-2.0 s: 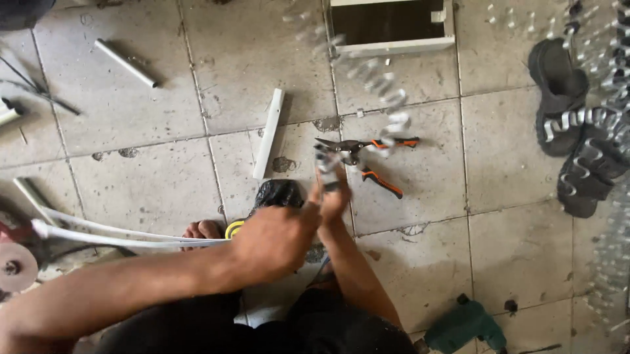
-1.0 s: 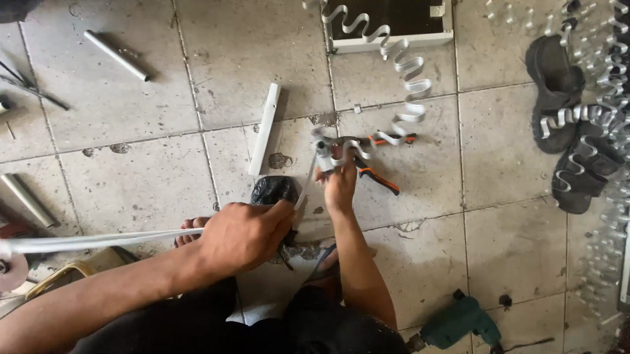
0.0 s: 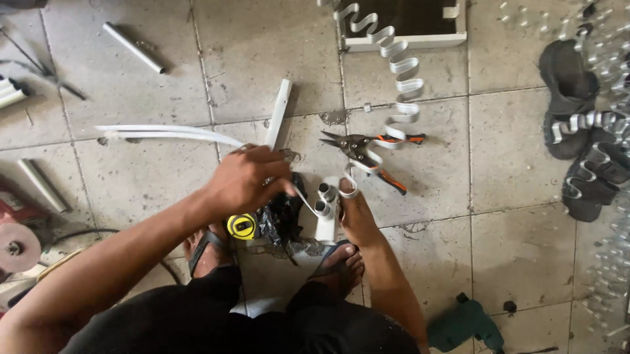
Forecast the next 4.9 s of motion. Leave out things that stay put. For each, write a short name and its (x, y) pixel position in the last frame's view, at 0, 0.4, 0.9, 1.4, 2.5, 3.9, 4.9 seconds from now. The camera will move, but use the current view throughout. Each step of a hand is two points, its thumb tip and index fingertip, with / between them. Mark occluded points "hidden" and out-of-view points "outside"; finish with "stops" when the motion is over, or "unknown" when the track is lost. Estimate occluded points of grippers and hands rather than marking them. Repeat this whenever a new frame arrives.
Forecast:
wavy aluminium strip: (392, 136) (385, 136) (399, 151) (413, 159) (412, 132) (374, 116) (376, 124)
metal bending jig with two pegs: (327, 210) (334, 214) (350, 207) (368, 213) (343, 150) (331, 203) (339, 190)
left hand: (299, 195)/(282, 186) (312, 199)/(295, 184) (327, 186)/(296, 182) (334, 192)/(306, 194) (285, 193)/(288, 195) (304, 180)/(294, 166) (316, 187)/(288, 190)
right hand: (333, 178)/(320, 205) (330, 195)/(320, 228) (375, 236)/(354, 211) (354, 233)/(351, 211) (347, 148)/(338, 146) (324, 164)/(318, 213) (332, 207)/(327, 196)

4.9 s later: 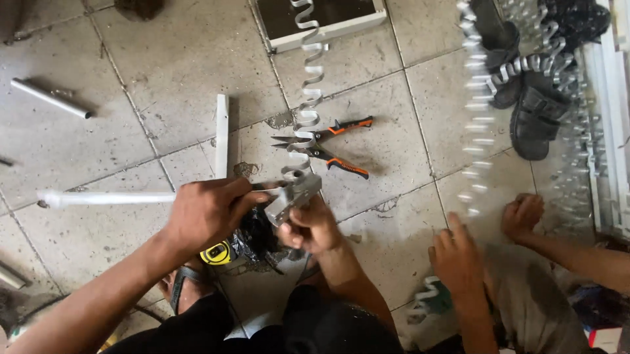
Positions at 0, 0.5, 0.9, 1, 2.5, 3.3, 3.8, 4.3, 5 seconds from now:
wavy aluminium strip: (307, 123) (342, 131) (326, 112) (331, 115) (320, 113) (267, 112) (278, 132) (282, 125) (351, 103)
metal bending jig with two pegs: (293, 194) (309, 181) (248, 166) (254, 164) (271, 164) (285, 195) (288, 208) (302, 202) (277, 164)
left hand: (263, 199)/(238, 208) (216, 218)/(217, 218) (251, 225)/(253, 196) (248, 226)/(251, 208) (214, 224)/(211, 237) (245, 197)/(236, 192) (268, 189)/(243, 204) (265, 202)/(243, 214) (220, 217)/(228, 221)
right hand: (289, 212)/(283, 202) (294, 192)/(292, 185) (235, 160)/(251, 144) (238, 156)/(258, 145) (287, 163)/(273, 182) (292, 179)/(268, 196) (302, 215)/(289, 194) (297, 220)/(289, 194) (259, 160)/(273, 143)

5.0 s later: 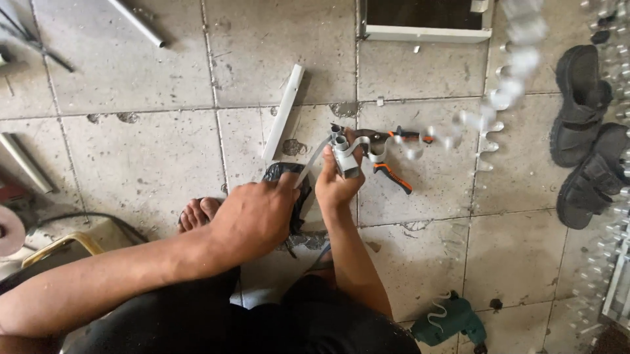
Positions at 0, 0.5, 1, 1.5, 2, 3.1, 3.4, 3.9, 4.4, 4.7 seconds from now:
wavy aluminium strip: (461, 123) (478, 156) (469, 141) (459, 134) (355, 120) (413, 117) (453, 130) (473, 145) (466, 133) (470, 133)
metal bending jig with two pegs: (344, 155) (337, 149) (349, 152) (346, 164) (338, 211) (382, 198) (356, 168) (323, 154) (347, 152) (341, 160)
left hand: (283, 193)/(285, 199) (303, 197)/(309, 191) (299, 190)/(299, 195) (291, 186)/(288, 190) (318, 194)/(312, 170) (299, 172)/(285, 178) (311, 215)/(308, 214) (313, 205)/(312, 202) (305, 208)/(296, 220) (299, 206)/(289, 219)
right hand: (327, 145)/(346, 133) (318, 147)/(322, 145) (364, 151)/(349, 155) (360, 162)/(344, 179) (338, 174)/(331, 214) (365, 214)/(368, 208) (338, 164)/(350, 160) (314, 150)/(331, 147) (339, 158)/(327, 160) (339, 174)/(349, 164)

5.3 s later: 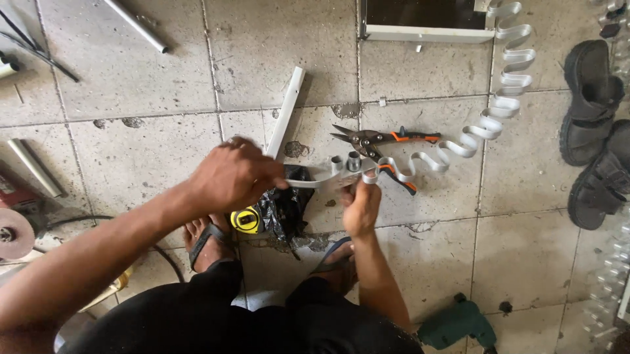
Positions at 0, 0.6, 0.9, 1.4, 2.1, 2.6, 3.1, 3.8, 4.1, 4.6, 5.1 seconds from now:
wavy aluminium strip: (472, 136) (489, 139) (419, 105) (367, 112) (393, 104) (398, 110) (431, 115) (492, 147) (507, 130) (494, 129) (495, 141)
metal bending jig with two pegs: (349, 170) (351, 177) (325, 214) (344, 226) (368, 193) (364, 197) (371, 183) (319, 164) (335, 159) (338, 162) (340, 169)
left hand: (283, 175)/(276, 183) (294, 181)/(270, 182) (314, 198)/(304, 175) (322, 204)/(320, 177) (326, 162)/(291, 165) (336, 180)/(306, 186) (301, 195)/(295, 208) (319, 187)/(304, 197) (310, 185)/(301, 192) (303, 183)/(301, 192) (296, 173)/(286, 183)
right hand: (370, 168)/(344, 195) (385, 169)/(362, 197) (333, 185)/(331, 214) (347, 196)/(343, 238) (370, 217)/(357, 222) (356, 214)/(351, 188) (349, 189)/(352, 180) (313, 172)/(326, 142) (314, 168)/(328, 154) (365, 164)/(348, 166) (360, 171)/(336, 188)

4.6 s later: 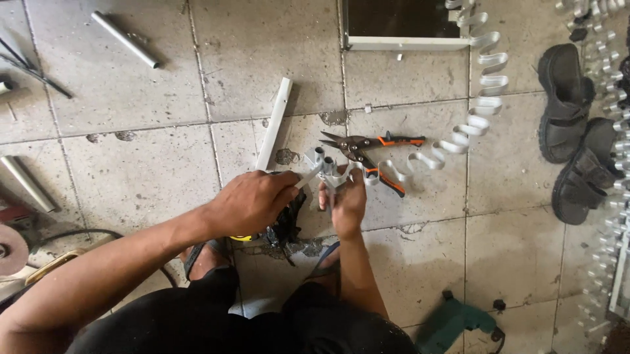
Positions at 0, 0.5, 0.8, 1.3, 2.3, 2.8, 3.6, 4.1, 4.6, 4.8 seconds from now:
wavy aluminium strip: (468, 131) (470, 142) (448, 115) (391, 97) (394, 102) (401, 107) (415, 102) (410, 98) (402, 99) (387, 97)
metal bending jig with two pegs: (328, 168) (329, 174) (316, 201) (321, 207) (327, 201) (324, 199) (318, 190) (320, 190) (304, 203) (279, 231)
left hand: (293, 187)/(292, 196) (287, 178)/(277, 188) (307, 188)/(299, 169) (310, 198)/(306, 177) (310, 186)/(308, 189) (308, 195)/(289, 196) (298, 199)/(284, 202) (302, 199)/(292, 196) (289, 189)/(289, 192) (264, 176)/(258, 175)
right hand: (354, 169)/(338, 172) (348, 175)/(325, 192) (335, 175)/(320, 200) (329, 206)/(323, 188) (323, 217)/(320, 193) (308, 207)/(309, 196) (301, 200)/(315, 195) (307, 200)/(306, 196) (318, 207)/(292, 214) (264, 238)/(289, 226)

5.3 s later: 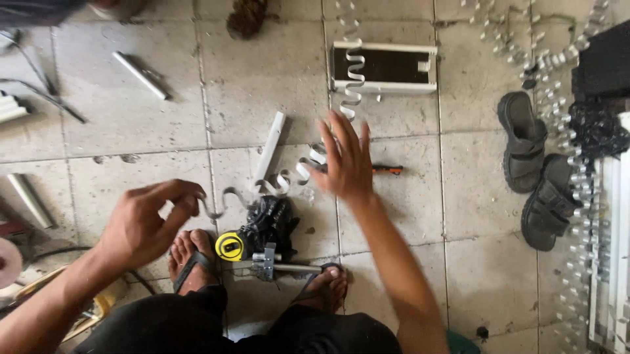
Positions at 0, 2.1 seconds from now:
wavy aluminium strip: (317, 155) (301, 120)
left hand: (191, 199)/(201, 193) outside
right hand: (301, 160)/(322, 124) (197, 278)/(170, 230)

